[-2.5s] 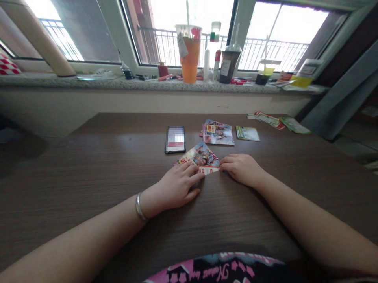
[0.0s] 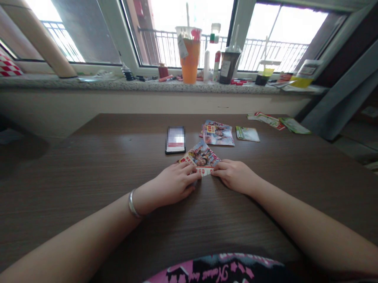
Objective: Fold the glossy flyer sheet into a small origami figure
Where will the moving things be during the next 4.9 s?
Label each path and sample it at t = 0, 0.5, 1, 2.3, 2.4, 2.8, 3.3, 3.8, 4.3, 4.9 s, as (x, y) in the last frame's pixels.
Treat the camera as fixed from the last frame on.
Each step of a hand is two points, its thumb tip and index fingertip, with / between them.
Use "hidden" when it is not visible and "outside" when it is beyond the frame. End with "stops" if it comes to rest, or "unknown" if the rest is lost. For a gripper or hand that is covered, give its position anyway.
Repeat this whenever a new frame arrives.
colorful glossy flyer sheet: (201, 160) (201, 160) (201, 161) (208, 167) (209, 173) (208, 174) (204, 173) (203, 171) (203, 169) (210, 167)
left hand: (195, 187)/(204, 177) (188, 186)/(198, 182) (185, 185)/(192, 188) (194, 190)/(200, 177) (194, 189)/(198, 179) (194, 182)/(195, 181) (198, 189)/(201, 172) (193, 179)/(197, 170) (196, 187)/(199, 169) (197, 185)/(204, 172)
right hand: (217, 176)/(212, 175) (218, 174)/(212, 175) (220, 174)/(213, 175) (225, 165)/(214, 160) (224, 165)/(215, 161) (221, 171)/(212, 165) (218, 181)/(210, 169) (218, 191)/(209, 176) (218, 183)/(210, 181) (219, 178)/(216, 181)

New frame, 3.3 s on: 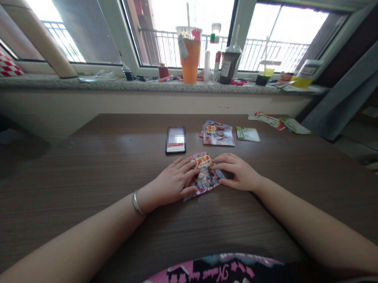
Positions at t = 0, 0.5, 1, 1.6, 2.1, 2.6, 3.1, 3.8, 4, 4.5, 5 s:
colorful glossy flyer sheet: (204, 174) (203, 171) (204, 169) (211, 167) (214, 168) (215, 167) (217, 167) (218, 166) (215, 166) stops
left hand: (198, 190)/(202, 172) (194, 179)/(198, 170) (197, 188)/(200, 169) (197, 186)/(205, 172) (198, 197)/(205, 170) (200, 201)/(209, 175) (200, 201)/(211, 177) (199, 202)/(212, 179) (200, 201)/(213, 179) (200, 197)/(213, 180) (202, 194)/(212, 181)
right hand: (219, 181)/(211, 169) (219, 192)/(209, 176) (219, 183)/(210, 181) (219, 179)/(217, 181) (220, 170)/(218, 172) (221, 166)/(219, 166) (223, 164)/(224, 167) (225, 162)/(225, 161) (218, 170)/(215, 169) (215, 173)/(216, 174) (214, 172)/(219, 173)

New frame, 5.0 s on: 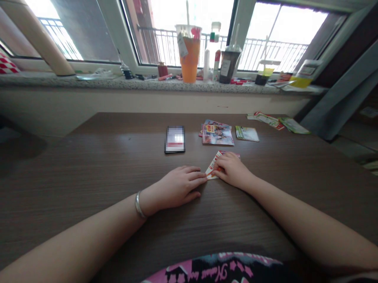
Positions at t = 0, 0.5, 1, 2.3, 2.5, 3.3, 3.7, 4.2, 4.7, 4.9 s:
colorful glossy flyer sheet: (213, 167) (213, 167) (212, 166) (213, 169) (213, 169) (209, 163) (208, 162) stops
left hand: (200, 194)/(210, 181) (201, 193)/(210, 181) (203, 192)/(208, 183) (195, 187)/(202, 189) (194, 187)/(201, 188) (201, 198)/(210, 188) (201, 199)/(211, 185) stops
right hand: (212, 172)/(217, 172) (212, 172)/(216, 171) (211, 172)/(215, 171) (212, 174)/(217, 173) (213, 174)/(217, 173) (212, 168)/(212, 159) (210, 175)/(214, 169) (212, 174)/(217, 170) (210, 177)/(217, 168) (210, 177)/(216, 167)

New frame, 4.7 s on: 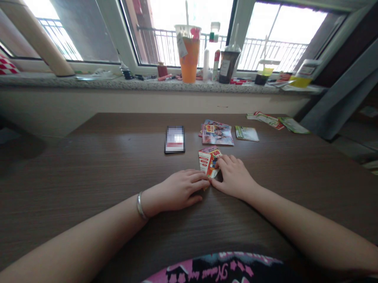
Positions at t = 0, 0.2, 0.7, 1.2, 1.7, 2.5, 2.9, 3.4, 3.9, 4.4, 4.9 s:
colorful glossy flyer sheet: (209, 163) (208, 161) (209, 161) (209, 161) (210, 162) (210, 163) (211, 164) (204, 166) (205, 170) stops
left hand: (202, 199)/(213, 186) (203, 200)/(212, 185) (203, 200)/(214, 186) (204, 200)/(214, 187) (204, 201)/(214, 189) (203, 202)/(214, 192) (203, 202)/(214, 192) (206, 193)/(205, 192) (204, 200)/(204, 165) (203, 195)/(203, 165) (201, 189)/(199, 165)
right hand: (211, 177)/(217, 168) (210, 177)/(216, 167) (213, 176)/(218, 162) (216, 169)/(220, 161) (222, 163)/(222, 158) (225, 157)/(225, 158) (228, 155)/(226, 156) (209, 174)/(206, 161) (208, 181)/(206, 158) (208, 182)/(206, 156) (215, 167)/(212, 152)

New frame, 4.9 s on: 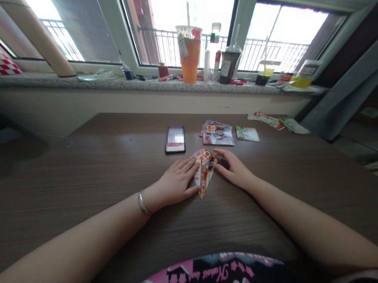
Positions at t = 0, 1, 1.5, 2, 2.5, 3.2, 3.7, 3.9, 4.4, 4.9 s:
colorful glossy flyer sheet: (204, 171) (204, 173) (205, 171) (205, 170) (206, 169) (204, 162) stops
left hand: (202, 188)/(201, 164) (201, 187)/(206, 170) (192, 172)/(194, 169) (188, 178)/(198, 170) (189, 174)/(192, 167) (183, 167)/(178, 170) (190, 170)/(178, 172) (192, 170)/(177, 173) (194, 169)/(179, 171) (187, 167)/(176, 169)
right hand: (216, 166)/(213, 151) (215, 178)/(206, 163) (216, 176)/(209, 165) (218, 176)/(207, 173) (223, 180)/(214, 172) (225, 168)/(226, 171) (224, 167)/(222, 169) (220, 169)/(219, 164) (216, 172)/(218, 159) (221, 169)/(219, 161)

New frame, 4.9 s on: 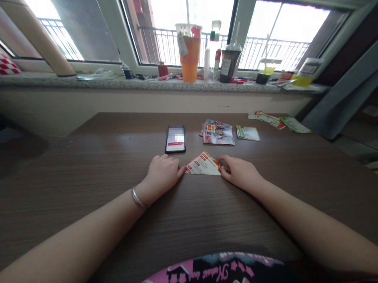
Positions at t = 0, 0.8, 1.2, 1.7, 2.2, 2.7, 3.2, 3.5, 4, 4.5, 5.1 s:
left hand: (186, 167)/(175, 169) (187, 168)/(188, 166) (184, 167)/(191, 168) (190, 178)/(199, 178) (194, 186)/(196, 182) (194, 187)/(192, 184) (201, 181)/(196, 183) (199, 178)/(196, 180) (195, 171)/(188, 179) (193, 172)/(187, 177) (190, 171)/(187, 174)
right hand: (221, 169)/(219, 161) (223, 165)/(219, 163) (222, 168)/(218, 169) (216, 180)/(212, 179) (215, 177)/(214, 178) (216, 176)/(215, 179) (216, 178)/(213, 180) (215, 178)/(211, 180) (214, 176)/(210, 175) stops

